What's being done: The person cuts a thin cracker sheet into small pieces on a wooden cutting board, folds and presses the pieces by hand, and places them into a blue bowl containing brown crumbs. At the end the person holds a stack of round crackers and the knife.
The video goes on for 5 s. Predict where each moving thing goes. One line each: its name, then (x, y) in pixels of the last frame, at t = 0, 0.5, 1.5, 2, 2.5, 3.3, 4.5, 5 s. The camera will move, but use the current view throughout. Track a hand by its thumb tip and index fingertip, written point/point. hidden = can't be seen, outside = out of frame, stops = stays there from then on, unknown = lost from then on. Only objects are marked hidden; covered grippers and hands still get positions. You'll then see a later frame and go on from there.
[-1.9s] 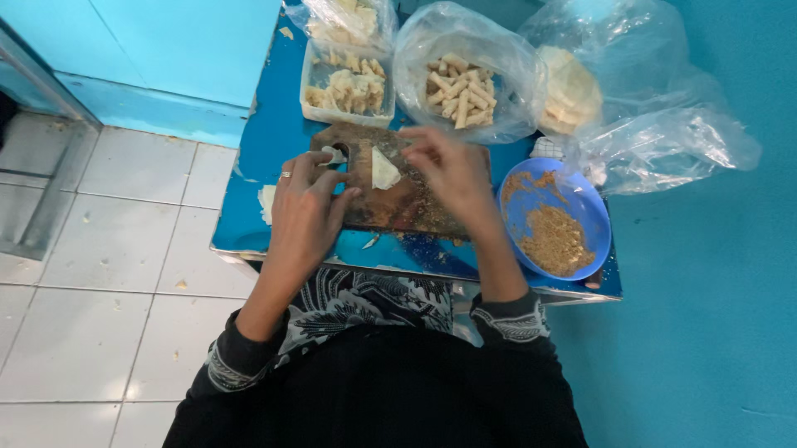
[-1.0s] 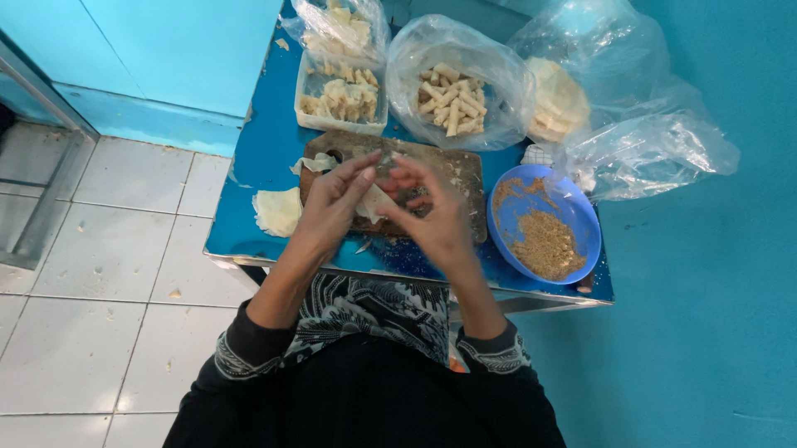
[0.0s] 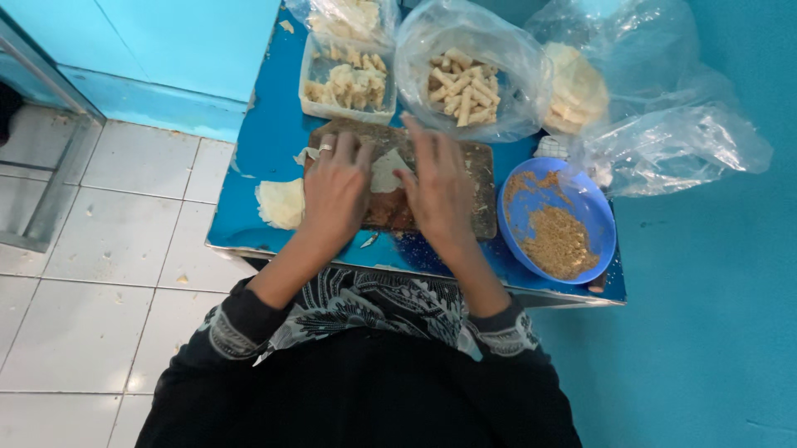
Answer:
small stack of pale wrapper pieces: (280, 203) (288, 212) (356, 192) (359, 192) (343, 208) (353, 210) (375, 228) (302, 198)
left hand: (358, 175)/(365, 151) (272, 196)/(266, 186) (347, 208)/(346, 186) (352, 213)/(352, 203) (334, 207)/(336, 201) (349, 222)/(350, 212) (376, 241)/(378, 227) (300, 197)/(304, 174)
right hand: (400, 172)/(410, 115) (405, 205)/(413, 170) (375, 203)/(375, 184) (374, 223)/(385, 193) (415, 201)/(420, 181) (381, 225)/(398, 190) (389, 234)/(394, 210) (408, 211)/(423, 180)

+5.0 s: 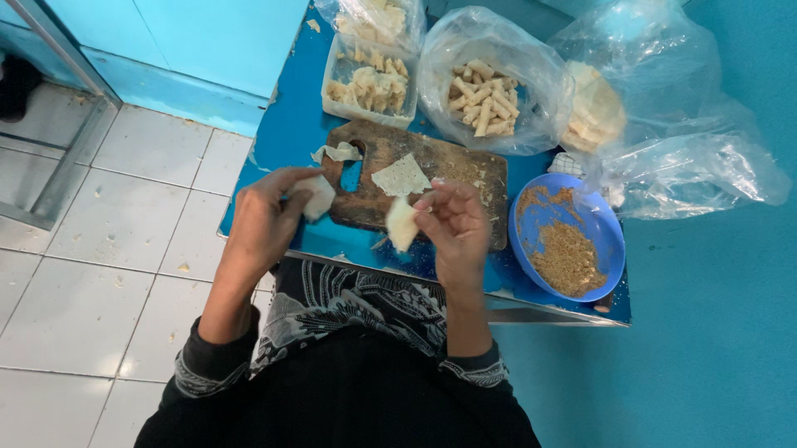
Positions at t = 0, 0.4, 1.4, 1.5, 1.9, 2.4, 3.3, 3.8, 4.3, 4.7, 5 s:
thin pale wrapper piece: (401, 224) (407, 242) (408, 233) (406, 225) (413, 236) (415, 168) (406, 187) stops
small stack of pale wrapper pieces: (314, 195) (293, 189) stops
thin pale wrapper piece: hidden hidden hidden hidden (399, 236) (309, 206) (308, 214) stops
left hand: (312, 195)/(318, 172) (347, 211)/(336, 182) (401, 246)/(397, 233) (406, 245)/(398, 232) (384, 237)/(384, 230) (305, 212)/(291, 198) (395, 213)/(397, 191) (393, 211)/(396, 190) (391, 217)/(395, 191) (384, 214)/(391, 189) (391, 211)/(384, 204)
right hand: (418, 217)/(436, 187) (423, 234)/(436, 193) (426, 235)/(437, 213) (425, 239)/(439, 214) (436, 233)/(451, 206) (422, 199)/(415, 177) (413, 131)/(402, 111) (414, 132)/(414, 112) (455, 196)/(407, 170) (464, 160)/(409, 139) (549, 225)/(549, 169)

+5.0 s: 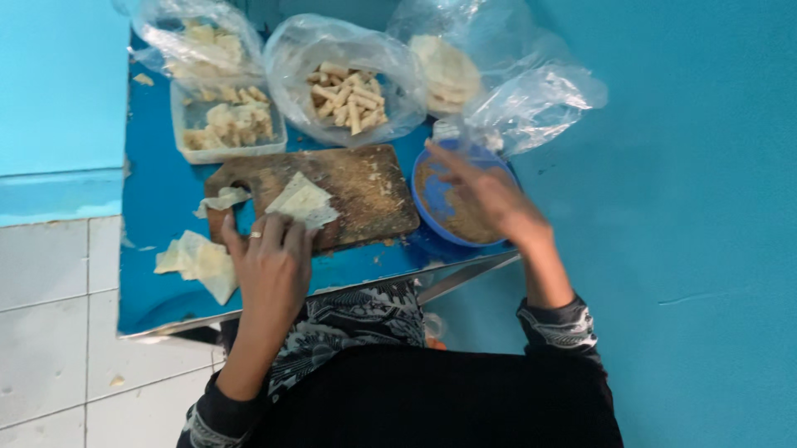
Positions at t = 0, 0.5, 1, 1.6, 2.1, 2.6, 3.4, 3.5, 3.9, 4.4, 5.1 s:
thin pale wrapper piece: (304, 204) (304, 204) (304, 204) (304, 204) (315, 203) (306, 200) (302, 192) stops
left hand: (310, 233)/(300, 229) (272, 230)/(257, 223) (284, 223)/(270, 221) (289, 218)/(283, 220) (307, 215)/(305, 206) (307, 226)/(303, 221) (306, 215)/(294, 212) (304, 212)/(296, 210) (306, 216)/(297, 211) (304, 204)/(299, 200) (305, 204)/(301, 199)
right hand: (455, 187)/(433, 139) (452, 230)/(435, 185) (457, 200)/(466, 166) (349, 208)/(327, 187) (357, 217)/(341, 206) (333, 226)/(320, 211) (311, 213)/(316, 200) (313, 211)/(318, 193) (324, 226)/(322, 207) (318, 209)/(321, 192) (318, 207)/(322, 195)

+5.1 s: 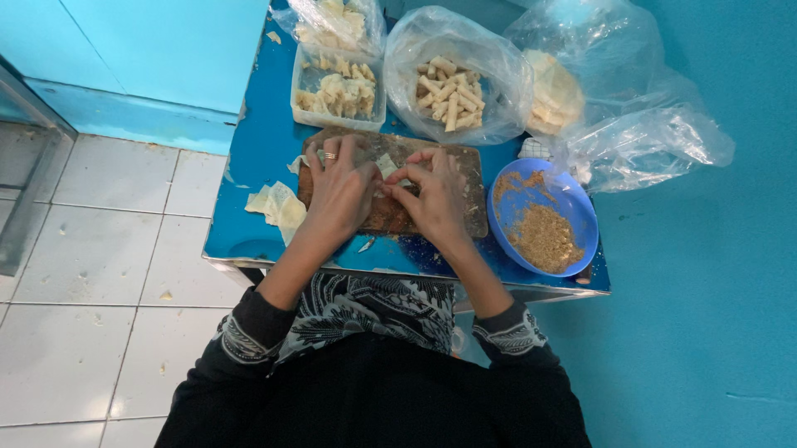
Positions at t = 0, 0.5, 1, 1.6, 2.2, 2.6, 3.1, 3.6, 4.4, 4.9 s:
thin pale wrapper piece: (386, 169) (389, 169) (392, 166) (402, 181) (382, 190) (390, 201) (392, 207) (385, 206) (397, 208) (403, 236)
left hand: (376, 185)/(374, 179) (370, 181)/(374, 168) (368, 188)/(366, 163) (395, 201)/(388, 173) (373, 190)/(373, 168) (386, 204)/(382, 182) (387, 211)/(383, 193) (375, 207)/(372, 193) (391, 222)/(392, 189) (390, 245)/(395, 232)
right hand: (386, 191)/(393, 181) (391, 184)/(396, 176) (395, 143)/(409, 148) (415, 196)/(410, 175) (411, 211)/(424, 189) (410, 216)/(426, 201) (409, 220)/(424, 203) (401, 219)/(416, 196) (434, 212)/(440, 190) (411, 231)/(414, 211)

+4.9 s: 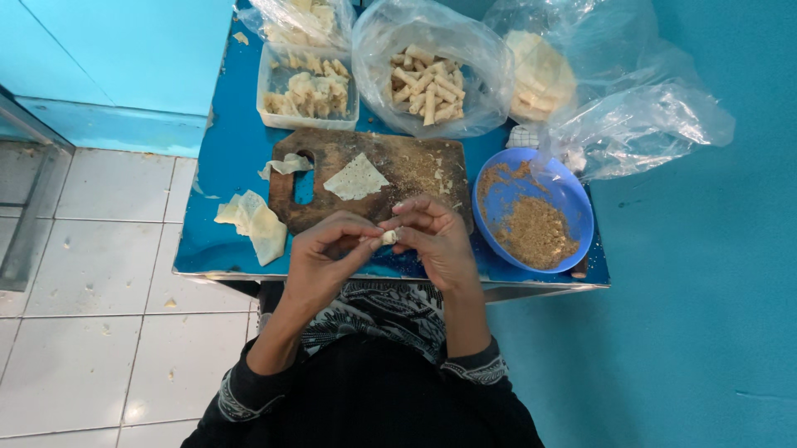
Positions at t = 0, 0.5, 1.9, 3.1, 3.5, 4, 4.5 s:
thin pale wrapper piece: (389, 236) (392, 243) (375, 235) (368, 232) (376, 211) hidden hidden
left hand: (375, 246)/(379, 233) (385, 251)/(381, 240) (364, 243)/(365, 229) (358, 241)/(357, 228) (355, 224)/(353, 198) (335, 193)/(323, 187) (324, 183)/(308, 175)
right hand: (399, 230)/(401, 209) (397, 242)/(413, 214) (390, 227)/(389, 197) (377, 249)/(397, 194) (389, 215)/(399, 168) (508, 177)/(513, 135) (561, 233)/(557, 209)

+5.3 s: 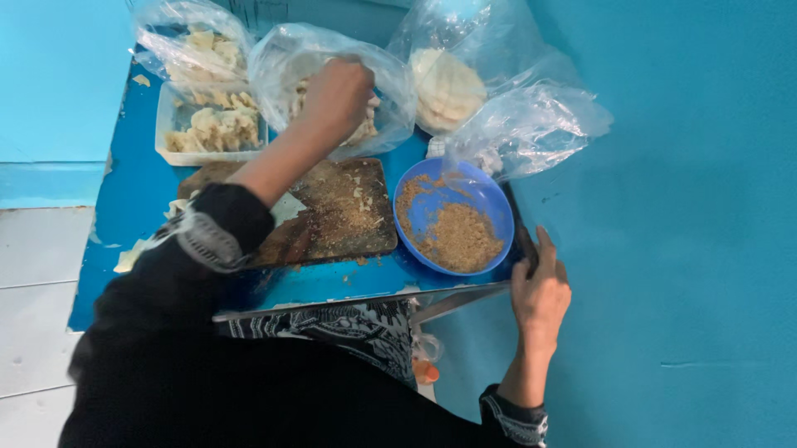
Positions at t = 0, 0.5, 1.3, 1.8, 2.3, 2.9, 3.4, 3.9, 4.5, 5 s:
wooden-handled knife: (523, 236) (544, 257) (417, 257) (353, 261) (349, 261) (361, 259) (329, 275) (322, 283) (329, 285) (473, 279)
small pale wrapper roll: hidden hidden (278, 193) (264, 240) (267, 240) (262, 246) (259, 250) hidden hidden (250, 257)
left hand: (375, 85)/(372, 86) (370, 92)/(376, 94) (284, 197)/(275, 190) (263, 242)/(258, 234) (260, 251)/(260, 235) (264, 243)/(256, 225) (260, 262)/(255, 244) (268, 260)/(261, 255) (265, 258)/(260, 255) (243, 265)/(237, 254)
right hand: (527, 263)/(545, 228) (562, 314)/(565, 280) (442, 297)/(454, 256) (395, 297)/(393, 269) (392, 295)/(392, 267) (402, 298)/(404, 269) (371, 311)/(369, 284) (367, 316)/(361, 290) (381, 320)/(371, 293) (493, 320)/(500, 296)

